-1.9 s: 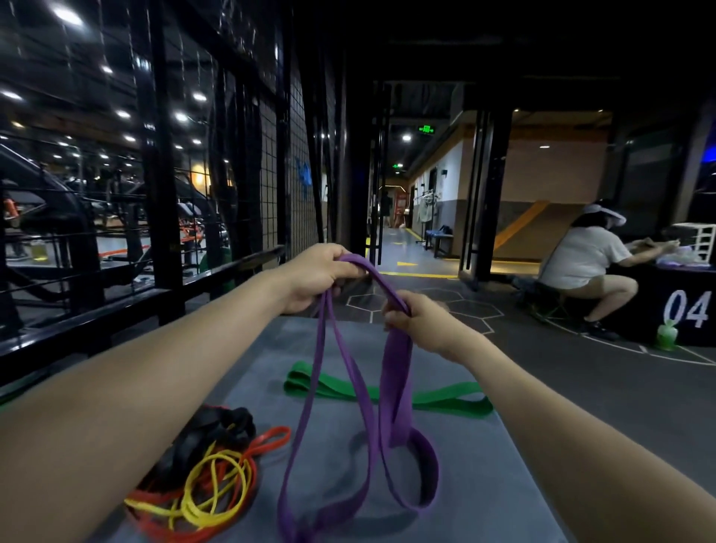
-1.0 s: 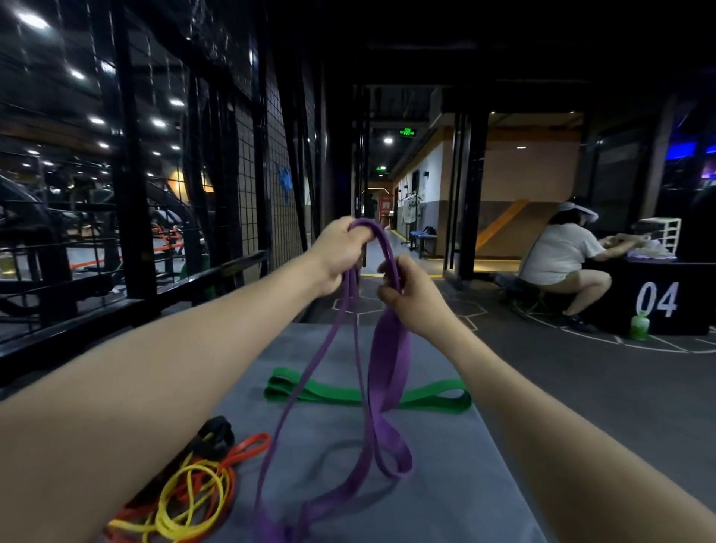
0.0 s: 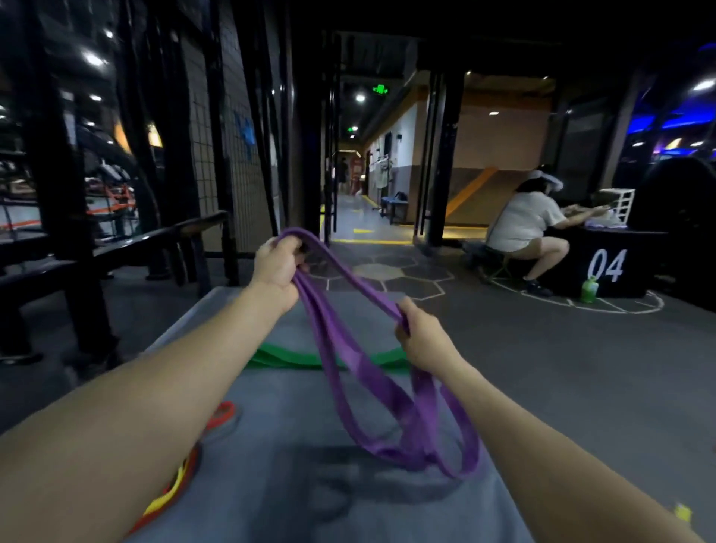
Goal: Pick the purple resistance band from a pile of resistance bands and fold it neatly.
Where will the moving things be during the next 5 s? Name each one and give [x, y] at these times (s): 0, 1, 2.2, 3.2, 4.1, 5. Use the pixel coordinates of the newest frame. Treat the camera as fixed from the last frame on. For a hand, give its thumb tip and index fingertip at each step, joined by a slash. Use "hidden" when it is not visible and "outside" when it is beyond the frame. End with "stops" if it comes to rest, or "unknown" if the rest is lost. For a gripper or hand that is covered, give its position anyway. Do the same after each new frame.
purple resistance band: [375, 378] [281, 473] [333, 482] [317, 504] [339, 336] [228, 334]
left hand: [299, 243]/[298, 241] [261, 445]/[240, 429] [265, 470]/[258, 461] [284, 391]/[272, 388] [286, 248]/[285, 235] [275, 204]/[275, 205]
right hand: [400, 328]/[396, 320] [296, 459]/[286, 431] [427, 429]/[418, 443] [360, 428]/[367, 416] [306, 222]/[294, 214] [276, 226]/[279, 222]

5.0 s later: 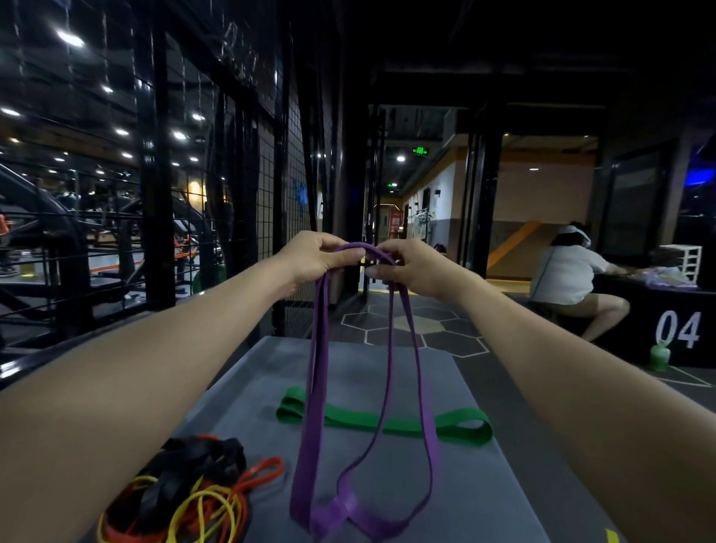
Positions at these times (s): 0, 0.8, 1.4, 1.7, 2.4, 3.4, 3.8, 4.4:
purple resistance band: [319, 369] [328, 367] [334, 366] [371, 370] [367, 379] [375, 362] [381, 384] [414, 350]
left hand: [366, 253]/[364, 253] [366, 234]/[367, 251] [372, 227]/[372, 232] [376, 309]/[375, 285] [387, 353]/[377, 331] [383, 335]/[373, 315] [431, 351]/[410, 331] [361, 409]/[360, 395]
right hand: [365, 272]/[366, 268] [380, 237]/[367, 247] [373, 225]/[364, 219] [407, 221]/[394, 231] [416, 232]/[410, 246] [420, 236]/[409, 250] [431, 227]/[419, 244] [531, 275]/[518, 263]

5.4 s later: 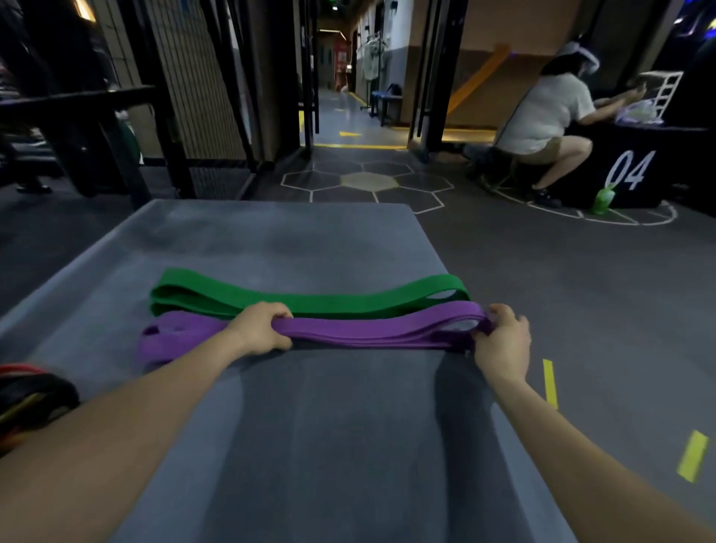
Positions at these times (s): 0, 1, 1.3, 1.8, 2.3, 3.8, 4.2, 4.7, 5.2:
purple resistance band: [330, 331] [304, 335] [283, 338] [279, 344] [281, 343] [284, 336] [285, 339] [281, 338] [285, 375]
left hand: [288, 349]/[291, 328] [231, 354]/[239, 311] [190, 360]/[208, 324] [187, 321]/[184, 323] [198, 311]/[176, 315] [170, 350]/[189, 313] [152, 363]/[175, 339] [171, 336]/[186, 307] [102, 350]/[122, 325]
right hand: [485, 333]/[488, 310] [337, 341]/[327, 327] [324, 341]/[315, 328] [324, 349]/[315, 334] [320, 349]/[313, 335] [325, 345]/[318, 328] [325, 346]/[319, 331] [319, 346]/[316, 327] [215, 348]/[220, 317]

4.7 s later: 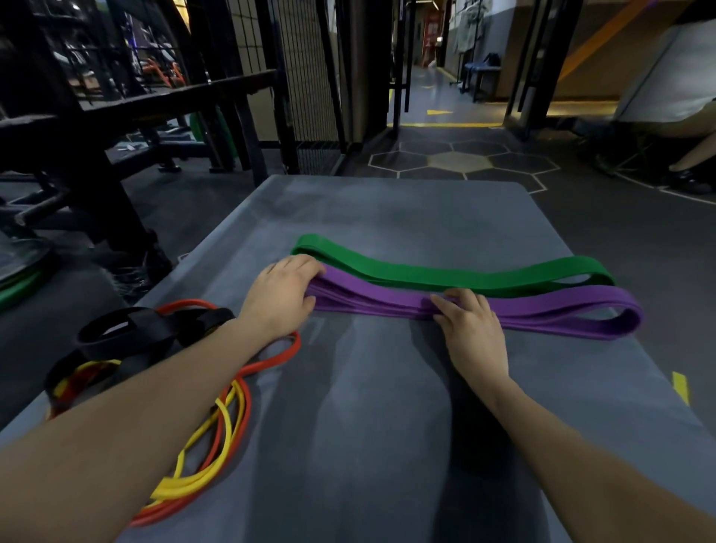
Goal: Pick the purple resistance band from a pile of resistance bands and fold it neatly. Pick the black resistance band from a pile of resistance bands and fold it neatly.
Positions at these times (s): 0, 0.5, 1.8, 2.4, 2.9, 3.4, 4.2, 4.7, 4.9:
purple resistance band: [427, 303] [445, 338] stops
black resistance band: [140, 336] [140, 336] [47, 319] [213, 363] [313, 454] [368, 461] [349, 472] [303, 475] [313, 461]
left hand: [311, 294]/[322, 269] [269, 297]/[283, 278] [6, 345]/[6, 326] [199, 319]/[198, 315] [172, 320]/[198, 344] [352, 437]/[322, 391] [272, 411]/[281, 398] [138, 324]/[134, 314] [186, 339]/[187, 332]
right hand: [440, 319]/[438, 300] [356, 308]/[358, 279] [82, 256]/[135, 249] [250, 292]/[313, 326] [448, 316]/[439, 353] [444, 354]/[438, 380] [460, 406]/[475, 455] [564, 338]/[532, 339] [493, 350]/[489, 344]

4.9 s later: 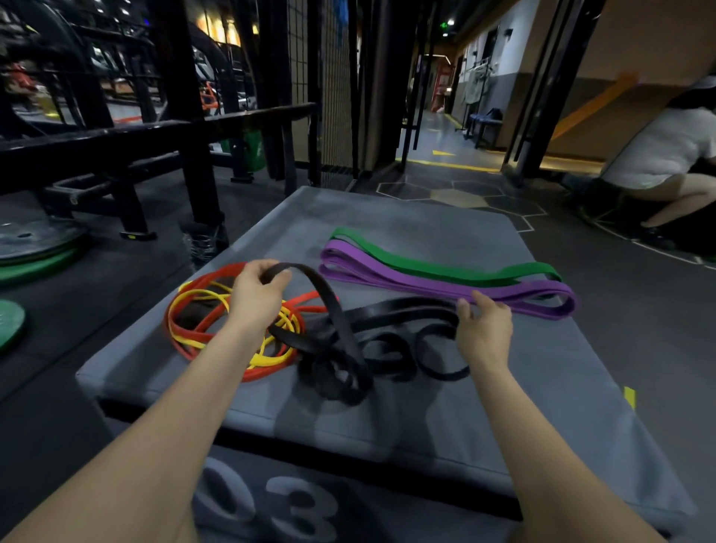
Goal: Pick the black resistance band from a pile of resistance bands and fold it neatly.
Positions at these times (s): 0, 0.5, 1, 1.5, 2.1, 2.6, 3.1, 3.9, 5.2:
black resistance band: [358, 341] [347, 341] [350, 335] [375, 341] [401, 348] [414, 344] [354, 353] [388, 153] [517, 121]
left hand: [285, 267]/[283, 265] [304, 279]/[303, 288] [298, 277]/[282, 258] [377, 328]/[361, 304] [421, 316]/[419, 301] [421, 295]/[416, 283] [399, 226]/[399, 220] outside outside
right hand: [467, 297]/[466, 299] [364, 369]/[347, 343] [356, 318]/[358, 327] [384, 304]/[383, 299] [472, 341]/[451, 322] [443, 309]/[444, 310] [421, 199]/[428, 213] outside outside

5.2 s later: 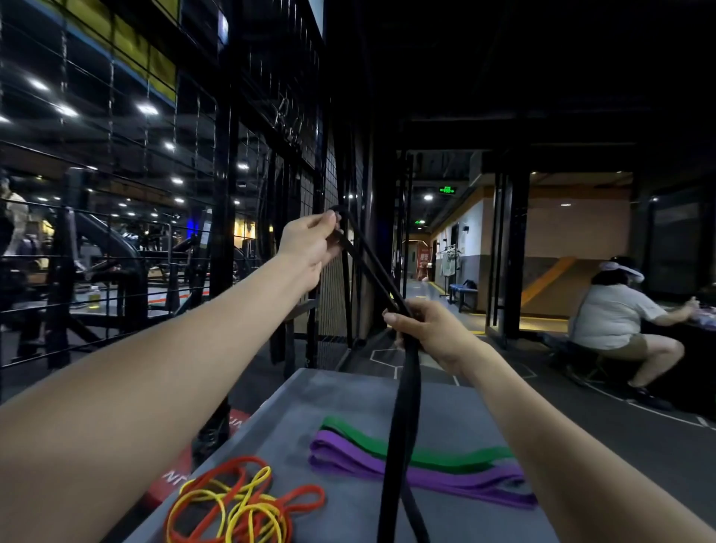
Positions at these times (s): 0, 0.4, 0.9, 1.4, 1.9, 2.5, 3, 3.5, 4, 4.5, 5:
black resistance band: [409, 381] [422, 389] [437, 400] [437, 415] [455, 421] [461, 434] [436, 462] [419, 464] [459, 452] [467, 452] [446, 469]
left hand: [335, 219]/[342, 218] [331, 248]/[343, 255] [333, 246]/[337, 255] [311, 265]/[310, 276] [297, 282]/[292, 288] [292, 308]/[290, 316] [394, 386]/[400, 382] [357, 314]/[355, 329] [317, 325]/[318, 342] [338, 386]/[339, 400] [410, 360]/[405, 386]
right hand: [382, 318]/[382, 319] [402, 308]/[400, 323] [405, 338]/[404, 336] [416, 352]/[435, 361] [407, 360]/[415, 371] [408, 360]/[427, 381] [381, 363]/[405, 378] [408, 425]/[403, 422] [431, 373]/[420, 392] [436, 369]/[428, 373] [408, 363]/[399, 374]

